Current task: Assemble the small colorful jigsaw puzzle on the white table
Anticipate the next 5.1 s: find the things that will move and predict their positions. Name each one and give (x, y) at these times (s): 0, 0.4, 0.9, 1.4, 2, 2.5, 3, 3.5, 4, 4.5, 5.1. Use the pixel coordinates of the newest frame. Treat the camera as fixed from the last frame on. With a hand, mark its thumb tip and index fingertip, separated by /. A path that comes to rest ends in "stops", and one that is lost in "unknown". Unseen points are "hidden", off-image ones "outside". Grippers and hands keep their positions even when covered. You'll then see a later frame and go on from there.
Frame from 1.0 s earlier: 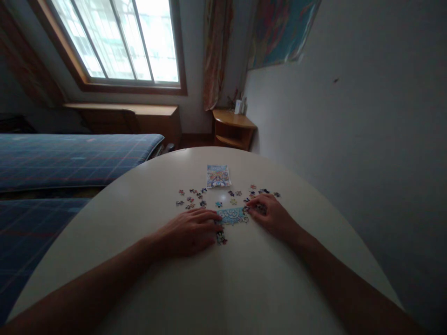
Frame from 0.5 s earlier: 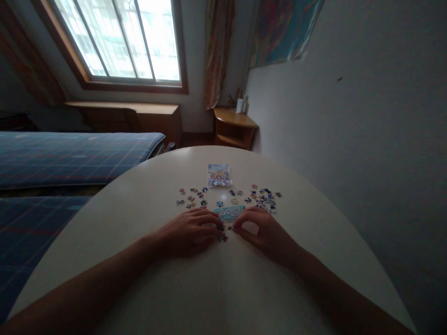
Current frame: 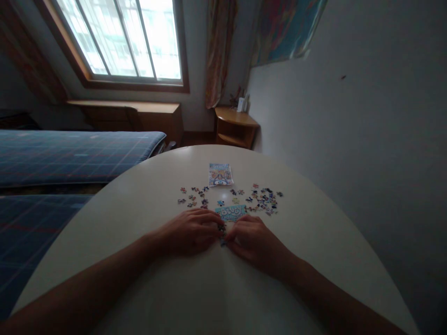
yellow-green multicolored puzzle piece: (191, 205) (191, 205) (191, 205) (190, 213) stops
left hand: (211, 239)/(224, 239) (212, 239)/(223, 239) (188, 198)/(190, 198) (185, 210)/(184, 209) (187, 213)/(187, 212) (187, 215)/(190, 214) (186, 214)/(188, 209) (169, 205)/(171, 200) (177, 202)/(179, 201) (180, 202)/(180, 205) (196, 211)/(204, 205)
right hand: (230, 243)/(228, 244) (229, 251)/(228, 252) (252, 211)/(247, 206) (248, 219)/(244, 207) (247, 220)/(246, 211) (247, 220)/(246, 212) (247, 219)/(244, 209) stops

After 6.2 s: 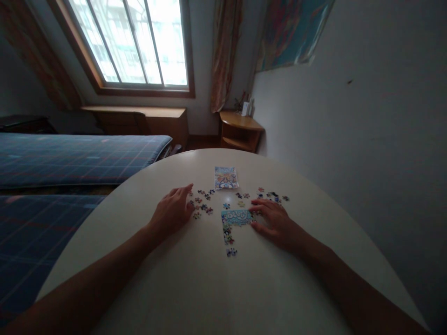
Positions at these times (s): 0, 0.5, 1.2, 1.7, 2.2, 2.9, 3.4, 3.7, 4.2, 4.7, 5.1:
left hand: (188, 202)/(192, 185) (197, 200)/(199, 202) (198, 202)/(198, 202) (188, 194)/(192, 192) (184, 193)/(190, 189) (186, 194)/(191, 189) (190, 194)/(193, 190) (197, 198)/(203, 192) (198, 199)/(200, 194) (207, 213)/(215, 210) (208, 215)/(217, 210)

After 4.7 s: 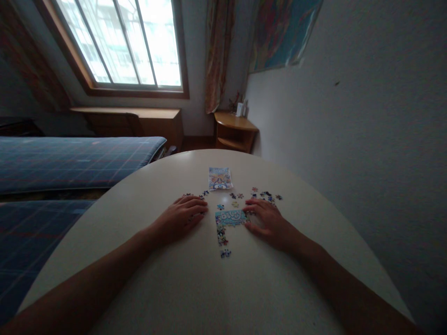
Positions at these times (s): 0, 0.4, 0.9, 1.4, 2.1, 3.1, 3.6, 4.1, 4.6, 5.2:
dark blue puzzle piece: (233, 195) (233, 195) (233, 195) (233, 195) (233, 195) (248, 206) (252, 216) (251, 229) (252, 237) (251, 235)
left hand: (202, 215)/(209, 212) (203, 217)/(211, 212) (211, 249)/(224, 239) (210, 244)/(222, 237) (210, 244)/(222, 237) (209, 242)/(223, 235) stops
right hand: (246, 223)/(244, 212) (247, 223)/(243, 212) (248, 215)/(245, 205) (255, 213)/(248, 201) (258, 208)/(257, 208) (254, 213)/(243, 199) (255, 218)/(245, 209) (253, 232)/(245, 219) (258, 237)/(250, 235) (264, 234)/(256, 234)

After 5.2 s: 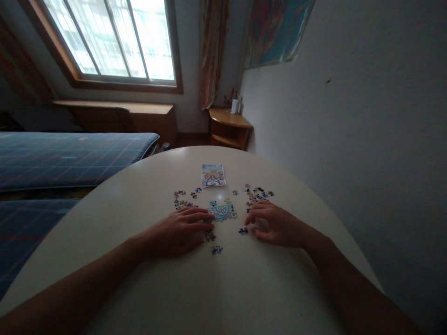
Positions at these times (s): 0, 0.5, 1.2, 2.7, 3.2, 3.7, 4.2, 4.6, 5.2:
right hand: (256, 230)/(248, 229) (253, 231)/(247, 231) (243, 240)/(244, 238) (251, 234)/(245, 230) (254, 216)/(253, 216) (270, 203)/(273, 204) (271, 201)/(268, 200) (279, 194)/(274, 189) (274, 196)/(272, 195)

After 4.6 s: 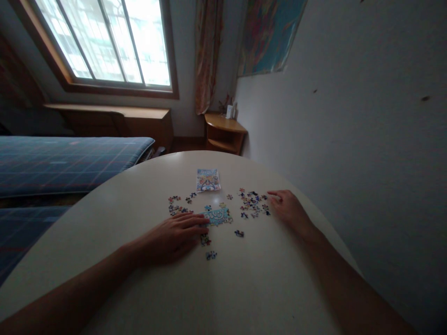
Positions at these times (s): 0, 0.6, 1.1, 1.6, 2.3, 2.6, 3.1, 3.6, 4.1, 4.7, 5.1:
right hand: (272, 198)/(267, 193) (267, 200)/(265, 198) (266, 198)/(260, 189) (257, 202)/(253, 197) (250, 206)/(247, 198) (243, 211)/(239, 200) (242, 212)/(241, 192) (243, 213)/(244, 186) (252, 210)/(246, 186) (251, 209)/(244, 192) (250, 212)/(247, 209)

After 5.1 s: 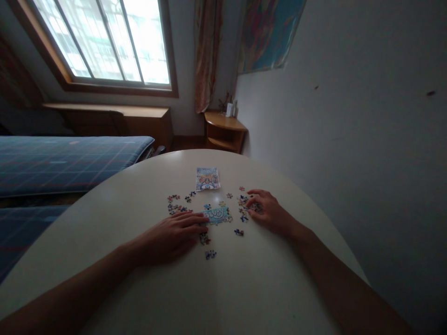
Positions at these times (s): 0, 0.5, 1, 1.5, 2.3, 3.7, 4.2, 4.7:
dark multicolored puzzle piece: (248, 207) (248, 215) (216, 249) (207, 270) (208, 285) stops
partly assembled turquoise puzzle section: (217, 215) (217, 215) (217, 215) (217, 215) (217, 215) (207, 219) stops
left hand: (192, 240)/(209, 233) (193, 240)/(209, 233) (195, 240)/(209, 234) (195, 241)/(209, 234) (194, 242)/(208, 234) (177, 201)/(183, 198) (183, 205)/(188, 200) (177, 208)/(184, 200)
right hand: (250, 211)/(247, 208) (251, 215)/(249, 213) (217, 247)/(216, 250) (212, 272)/(209, 275) (213, 288)/(208, 278) (209, 241)/(206, 212) (211, 229)/(214, 202) (223, 236)/(216, 217)

